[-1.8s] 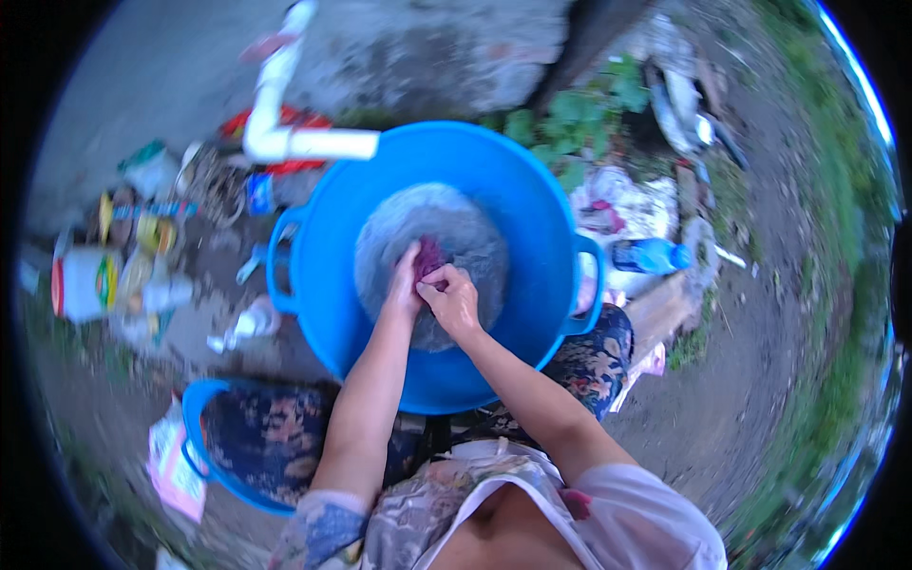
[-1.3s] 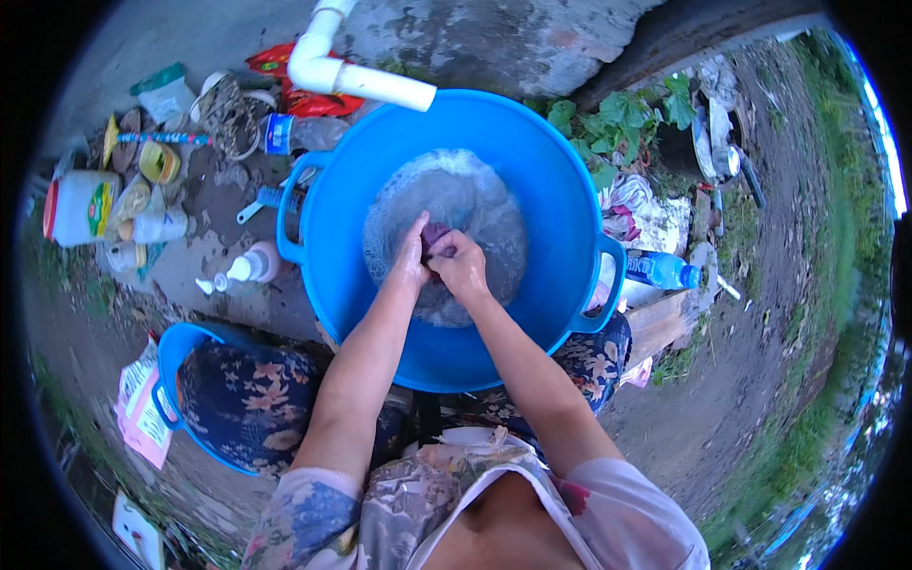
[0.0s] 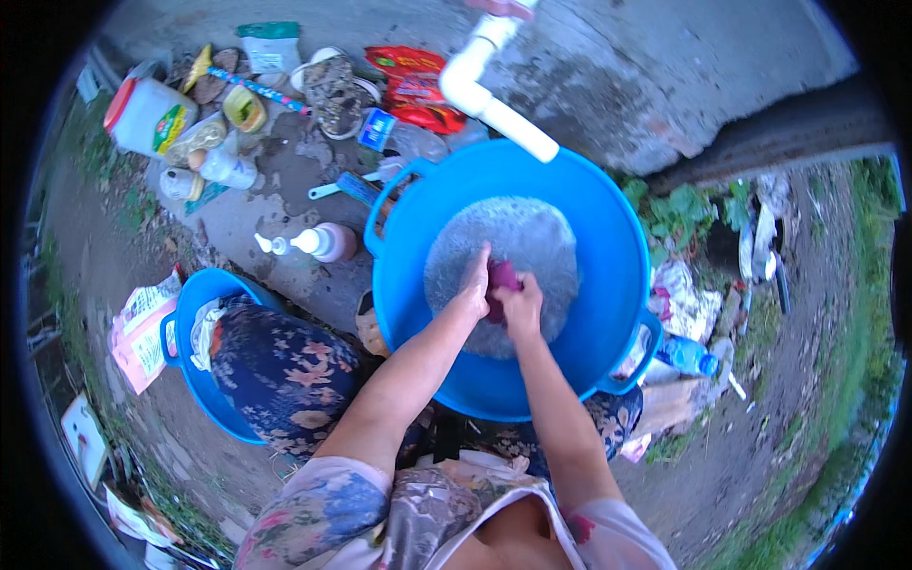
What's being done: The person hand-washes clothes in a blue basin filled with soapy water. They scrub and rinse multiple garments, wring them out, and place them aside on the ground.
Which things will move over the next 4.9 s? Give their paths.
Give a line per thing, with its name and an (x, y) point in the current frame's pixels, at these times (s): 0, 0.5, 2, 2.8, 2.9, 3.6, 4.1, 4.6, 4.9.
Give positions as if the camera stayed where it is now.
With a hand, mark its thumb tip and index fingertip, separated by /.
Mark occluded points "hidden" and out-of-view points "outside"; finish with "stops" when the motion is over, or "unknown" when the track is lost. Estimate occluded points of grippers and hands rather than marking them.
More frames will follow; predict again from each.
maroon socks: (500, 285) (503, 289) (502, 273) (522, 277) (501, 272) (522, 272) (545, 289) (537, 275) (547, 259)
left hand: (483, 243)/(501, 263) (497, 251)/(518, 269) (492, 249)/(513, 262) (510, 259)/(521, 275) (483, 244)/(508, 262) (520, 272)/(515, 261) (567, 287)/(550, 280) (512, 234)/(520, 238) (496, 216)/(496, 199)
right hand: (494, 287)/(507, 280) (510, 269)/(512, 281) (496, 284)/(503, 295) (529, 259)/(539, 258) (495, 285)/(499, 286) (545, 273)/(535, 262) (555, 246)/(530, 257) (574, 260)/(556, 251) (580, 295)/(593, 265)

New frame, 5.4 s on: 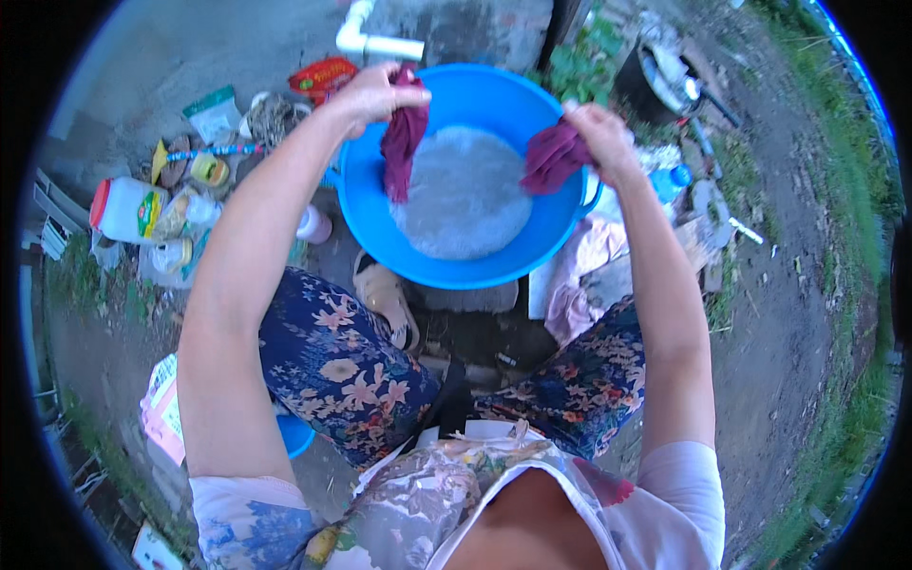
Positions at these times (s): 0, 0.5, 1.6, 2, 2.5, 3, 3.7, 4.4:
maroon socks: (553, 154) (548, 136) (443, 122) (461, 139) (490, 66) (464, 143) (474, 132) (478, 135)
left hand: (429, 94)/(413, 78) (473, 117)/(490, 98) (442, 65)/(451, 65) (466, 57)/(468, 47) (489, 126)/(491, 99) (481, 114)/(490, 104) (487, 115)/(491, 116) (484, 94)/(483, 90)
right hand: (561, 101)/(564, 122) (543, 72)/(540, 67) (490, 104)/(491, 118) (455, 97)/(467, 82) outside (470, 138)/(478, 92) (492, 111)/(491, 59) (513, 120)/(508, 59)

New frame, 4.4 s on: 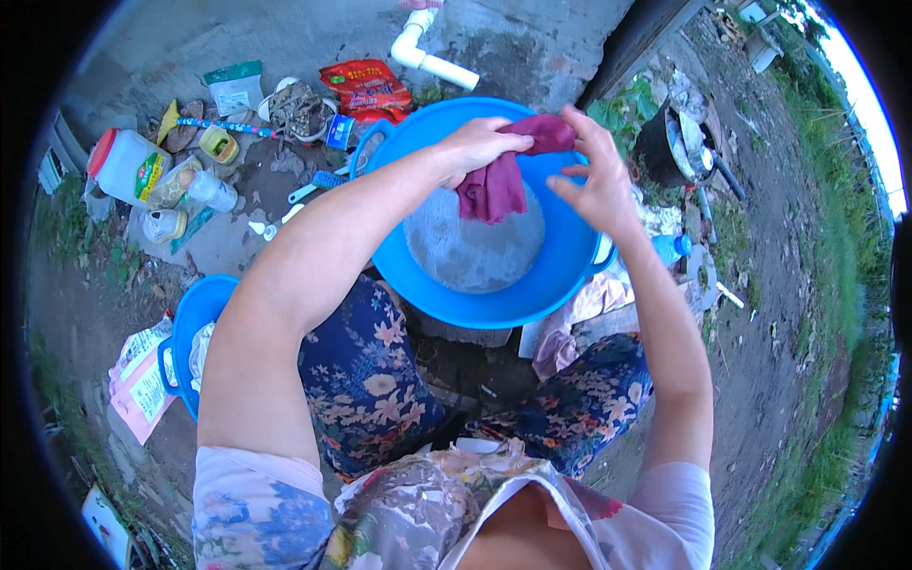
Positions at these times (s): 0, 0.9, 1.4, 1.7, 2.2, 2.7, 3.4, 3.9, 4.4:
maroon socks: (502, 171) (531, 165) (476, 165) (493, 202) (538, 172) (527, 168) (613, 211) stops
blue detergent bottle: (670, 249) (670, 249) (670, 249) (670, 249) (670, 249) (670, 249) (646, 240) (674, 241) (686, 229)
wooden plank: (680, 310) (680, 310) (680, 310) (680, 310) (680, 310) (680, 310) (680, 310) (680, 310) (637, 314)
left hand: (531, 143)/(528, 136) (498, 158)/(517, 120) (523, 157)/(516, 156) (537, 204)/(538, 184) (501, 173)/(518, 134) (499, 172)/(517, 130) (427, 191)/(435, 176) (496, 218)/(502, 222) (696, 368)/(701, 372)
right hand: (554, 175)/(563, 115) (522, 206)/(527, 193) (536, 187)/(542, 131) (549, 171)/(540, 154) (530, 208)/(536, 190) (527, 180)/(545, 184) (650, 243)/(660, 226) (686, 246)/(700, 243) (649, 329)/(636, 335)

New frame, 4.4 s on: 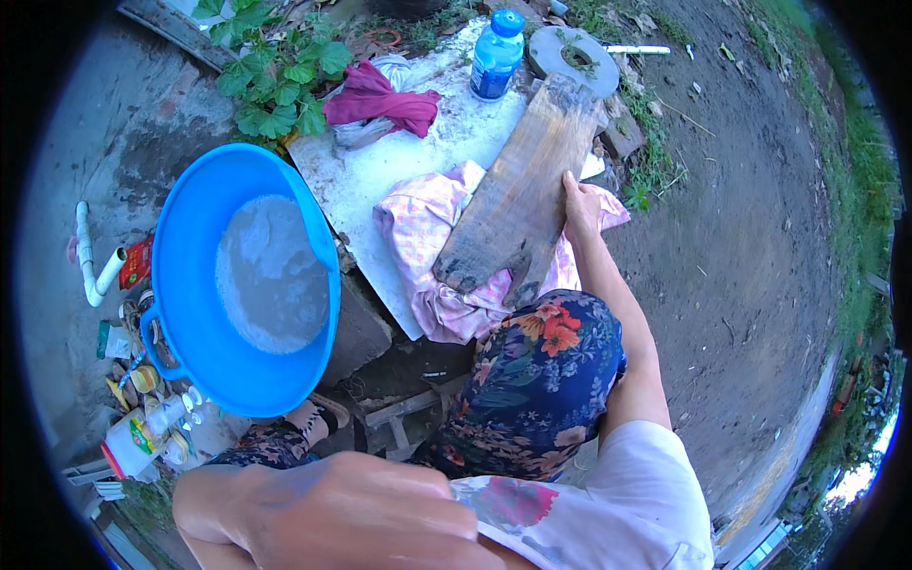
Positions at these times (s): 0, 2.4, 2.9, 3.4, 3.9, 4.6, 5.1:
wooden plank: (519, 192) (630, 135) stops
pink checkered garment: (430, 249) (94, 232) (256, 228) (333, 233) (297, 244) (317, 264) (322, 268)

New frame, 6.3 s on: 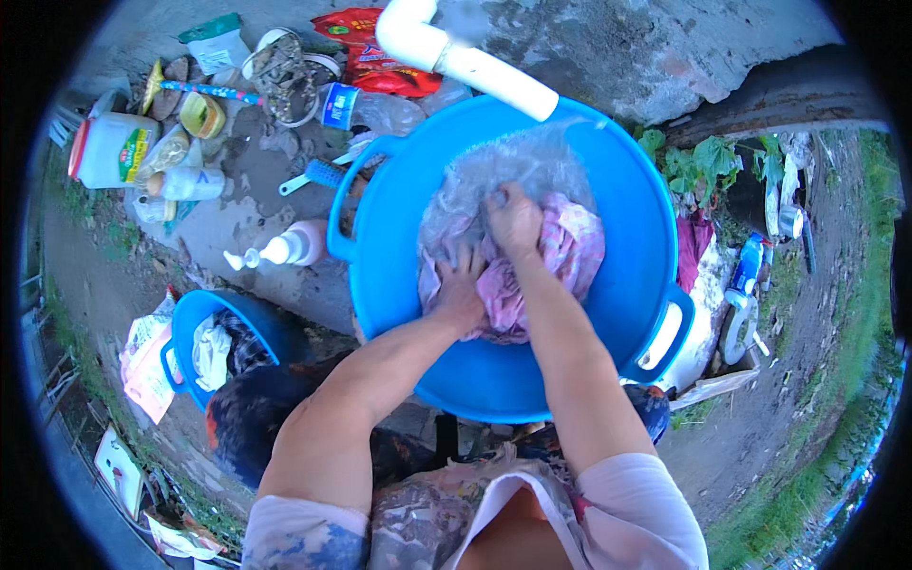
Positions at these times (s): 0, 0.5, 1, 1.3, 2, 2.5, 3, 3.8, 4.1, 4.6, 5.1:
pink checkered garment: (513, 268) (495, 278) (509, 245) (504, 303) (507, 279) (484, 297) (521, 292) (486, 283) (519, 315) (497, 287) (521, 310)
left hand: (481, 293)/(484, 253) (490, 286)/(494, 248) (510, 221)/(507, 208) (504, 296)/(508, 254) (530, 254)/(527, 223) (484, 290)/(491, 268) (539, 270)/(540, 238) (491, 236)/(482, 230) (557, 300)/(554, 250) (495, 277)/(496, 257) (543, 296)/(545, 252)
right hand: (485, 192)/(497, 191) (500, 292)/(511, 280) (536, 195)/(540, 193) (536, 301)/(555, 276) (560, 242)/(550, 259) (502, 305)/(503, 293) (569, 251)/(566, 253) (501, 259)/(510, 251) (531, 303)/(546, 281) (497, 286)/(516, 275) (533, 305)/(558, 279)

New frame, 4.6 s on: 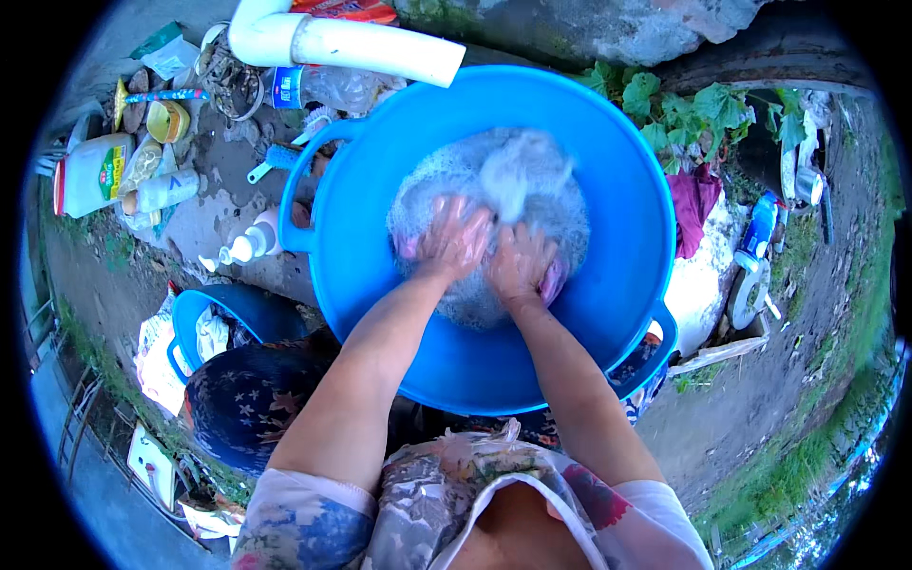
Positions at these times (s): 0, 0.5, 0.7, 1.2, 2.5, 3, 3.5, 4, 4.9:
pink checkered garment: (482, 249) (504, 276) (474, 264) (489, 232) (507, 266) (474, 264) (489, 266) (473, 274) (466, 266)
left hand: (478, 239)/(479, 216) (518, 268)/(515, 220) (477, 260)/(470, 226) (507, 189)/(497, 168) (557, 279)/(567, 231) (458, 249)/(464, 231) (558, 257)/(552, 232) (487, 250)/(489, 230) (488, 250)/(475, 216)
right hand: (482, 248)/(502, 236) (518, 271)/(545, 241) (476, 276)/(499, 243) (494, 209)/(508, 202) (547, 235)/(565, 211) (483, 263)/(492, 244) (579, 208)/(577, 193) (489, 263)/(502, 256) (487, 260)/(505, 239)

